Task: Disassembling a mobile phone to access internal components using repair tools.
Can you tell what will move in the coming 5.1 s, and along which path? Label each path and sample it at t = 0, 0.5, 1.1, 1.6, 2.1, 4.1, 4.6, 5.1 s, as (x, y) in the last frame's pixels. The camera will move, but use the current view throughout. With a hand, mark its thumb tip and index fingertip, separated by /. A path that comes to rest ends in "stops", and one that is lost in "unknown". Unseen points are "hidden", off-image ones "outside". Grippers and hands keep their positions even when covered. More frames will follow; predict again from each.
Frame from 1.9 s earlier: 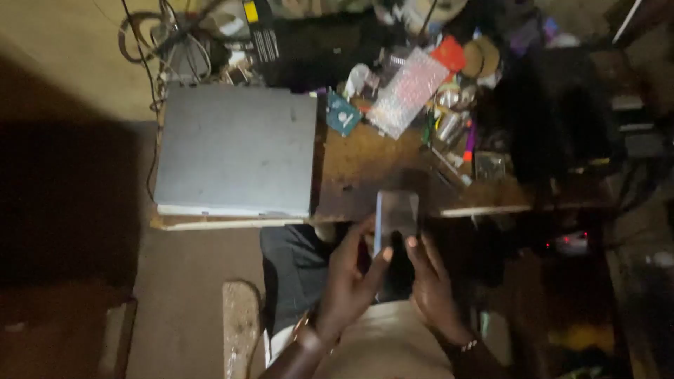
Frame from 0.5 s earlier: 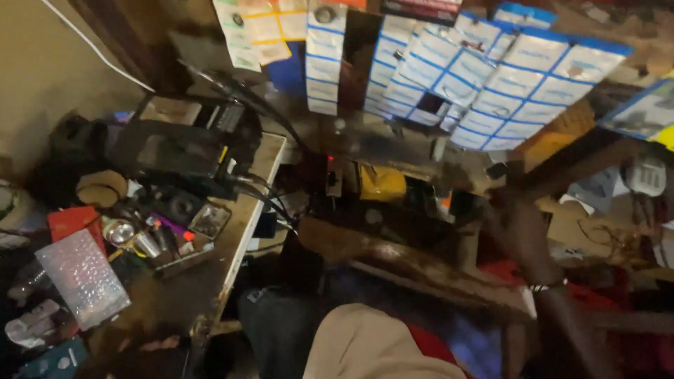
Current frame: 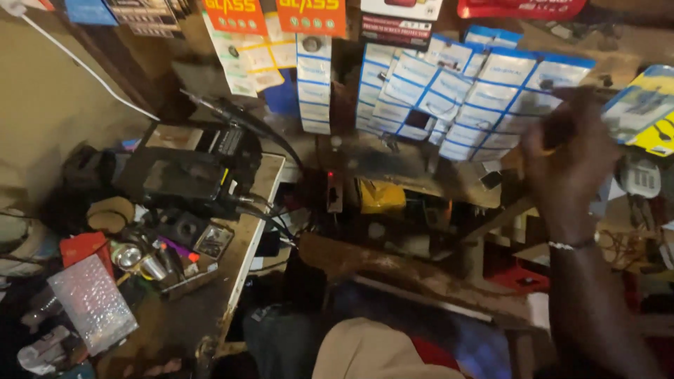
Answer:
dark teal phone: (177, 178) (177, 178) (177, 178) (177, 178) (183, 161) (181, 179) stops
right hand: (528, 120)/(553, 96) (484, 191)/(480, 188) (381, 273)/(390, 262) (195, 218)/(186, 180) (209, 170)/(224, 176) (385, 275)/(391, 250) (415, 218)/(419, 209) (394, 221)/(400, 221)

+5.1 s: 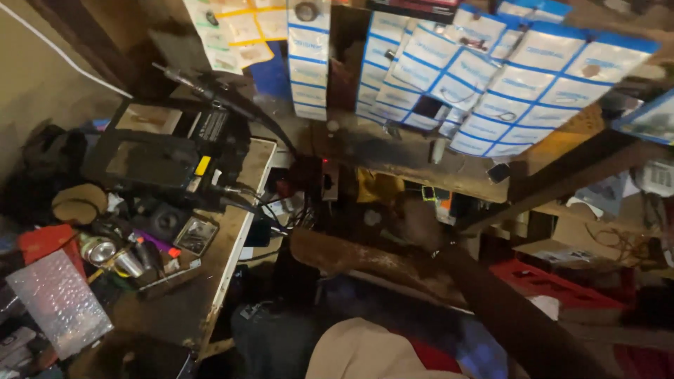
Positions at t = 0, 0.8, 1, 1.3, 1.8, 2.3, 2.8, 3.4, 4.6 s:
black tweezers: (162, 296) (162, 296) (168, 299) (184, 288) (220, 264) (254, 243) (536, 168) (628, 84) (613, 52)
blue and white strip of parts packets: (542, 93) (542, 93) (542, 93) (542, 93) (542, 93) (542, 93) (542, 93) (529, 115) (518, 124)
left hand: (113, 345)/(90, 338) outside outside outside outside outside (224, 274)/(220, 270) (516, 132)/(504, 124) (520, 136)/(509, 116)
right hand: (389, 214)/(395, 213) (166, 309)/(166, 291) (181, 299)/(181, 285) (190, 286)/(191, 275) (211, 305)/(205, 295) (272, 250)/(253, 250) (524, 180)/(517, 179) (616, 84)/(605, 87) (590, 58)/(589, 51)

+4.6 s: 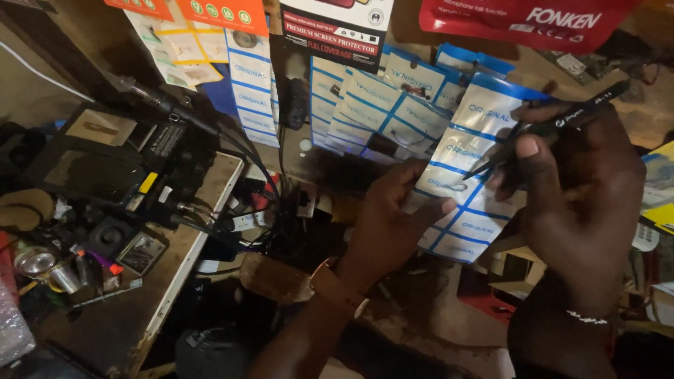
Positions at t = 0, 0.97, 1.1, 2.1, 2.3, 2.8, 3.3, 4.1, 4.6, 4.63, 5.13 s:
light blue smartphone: outside outside outside outside outside (57, 374) outside outside outside outside outside
black tweezers: (548, 128) (554, 134) (569, 136) outside outside outside (206, 374) outside outside stops
SIM ejector pin: (454, 186) (454, 185) (467, 174) outside outside (227, 375) (206, 371) outside stops
left hand: (454, 203)/(452, 174) (455, 195)/(461, 174) (456, 196)/(460, 180) outside outside (100, 358)/outside outside outside outside outside outside
right hand: (525, 130)/(527, 121) (533, 134)/(533, 130) (559, 133)/(559, 131) outside outside outside outside outside outside stops

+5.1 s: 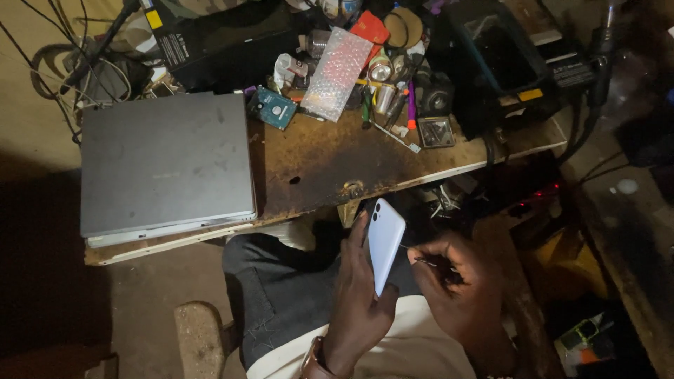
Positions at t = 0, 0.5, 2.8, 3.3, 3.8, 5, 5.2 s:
light blue smartphone: (384, 244) (387, 244) hidden hidden hidden (310, 156) (307, 158)
black tweezers: (442, 268) (435, 272) outside hidden hidden hidden hidden
SIM ejector pin: (405, 247) (407, 263) hidden hidden hidden hidden hidden
right hand: (415, 257)/(414, 259) (416, 263)/(411, 259) outside (612, 298)/(671, 250) (448, 141)/(439, 131) (332, 163)/(328, 163) (325, 185)/(326, 165)

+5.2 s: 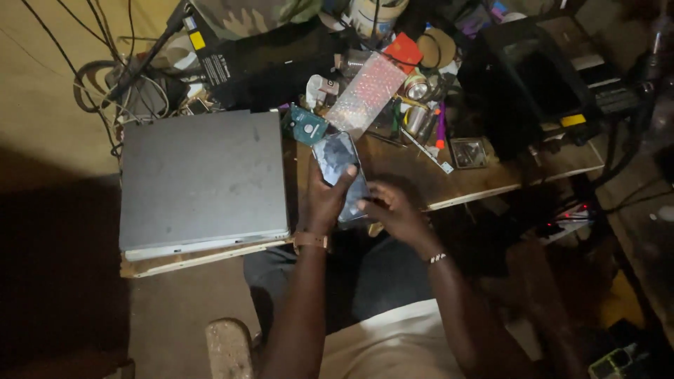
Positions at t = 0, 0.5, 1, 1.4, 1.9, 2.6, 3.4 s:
light blue smartphone: (342, 176) (371, 175) (376, 177) (376, 181) (382, 173) (381, 171) (379, 177)
closed gray laptop: (203, 183) (203, 183) (203, 183) (203, 183) (206, 186) (196, 200) (186, 196)
left hand: (357, 156)/(325, 140) (338, 163)/(347, 165) (342, 168)/(347, 180) (343, 177)/(344, 184) (296, 156)/(255, 123) (184, 249)/(142, 263) (192, 226)/(203, 222)
right hand: (360, 204)/(361, 184) (394, 173)/(389, 171) (403, 177)/(397, 177) (402, 175)/(397, 174) (408, 171)/(403, 168) (401, 169)/(398, 168) (398, 173)/(399, 167)

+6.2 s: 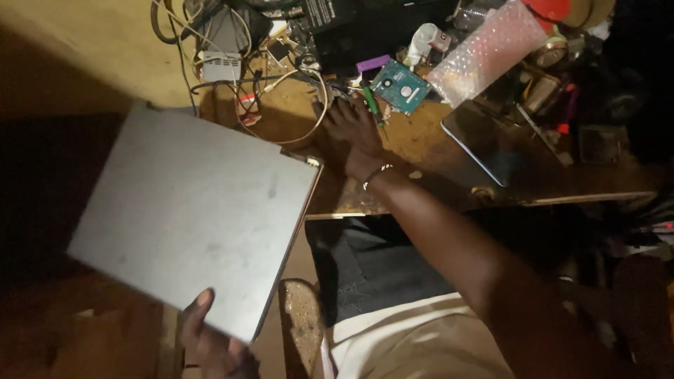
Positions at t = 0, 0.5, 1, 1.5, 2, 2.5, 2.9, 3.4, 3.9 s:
light blue smartphone: (481, 143) (481, 143) (481, 143) (481, 143) (481, 143) (481, 143) (489, 138) (486, 142) (473, 158)
closed gray laptop: (198, 219) (228, 186) (265, 177) (271, 180) (277, 183) (275, 174) stops
green screwdriver: (371, 102) (371, 102) (371, 102) (371, 102) (366, 95) (384, 111) stops
left hand: (237, 340)/(207, 302) (246, 242)/(255, 234) (296, 221)/(301, 213) (308, 219)/(310, 211) (305, 227)/(308, 220) (291, 230)/(298, 247) (298, 224)/(296, 227) (397, 276)/(393, 272) (434, 150)/(430, 151)
right hand: (331, 121)/(314, 100) (389, 146)/(353, 122) (413, 157)/(397, 128) (444, 183)/(435, 161) (381, 142)/(370, 97) (487, 148)/(521, 105) (505, 179)/(536, 140) (494, 181)/(537, 136) (487, 197)/(529, 154)

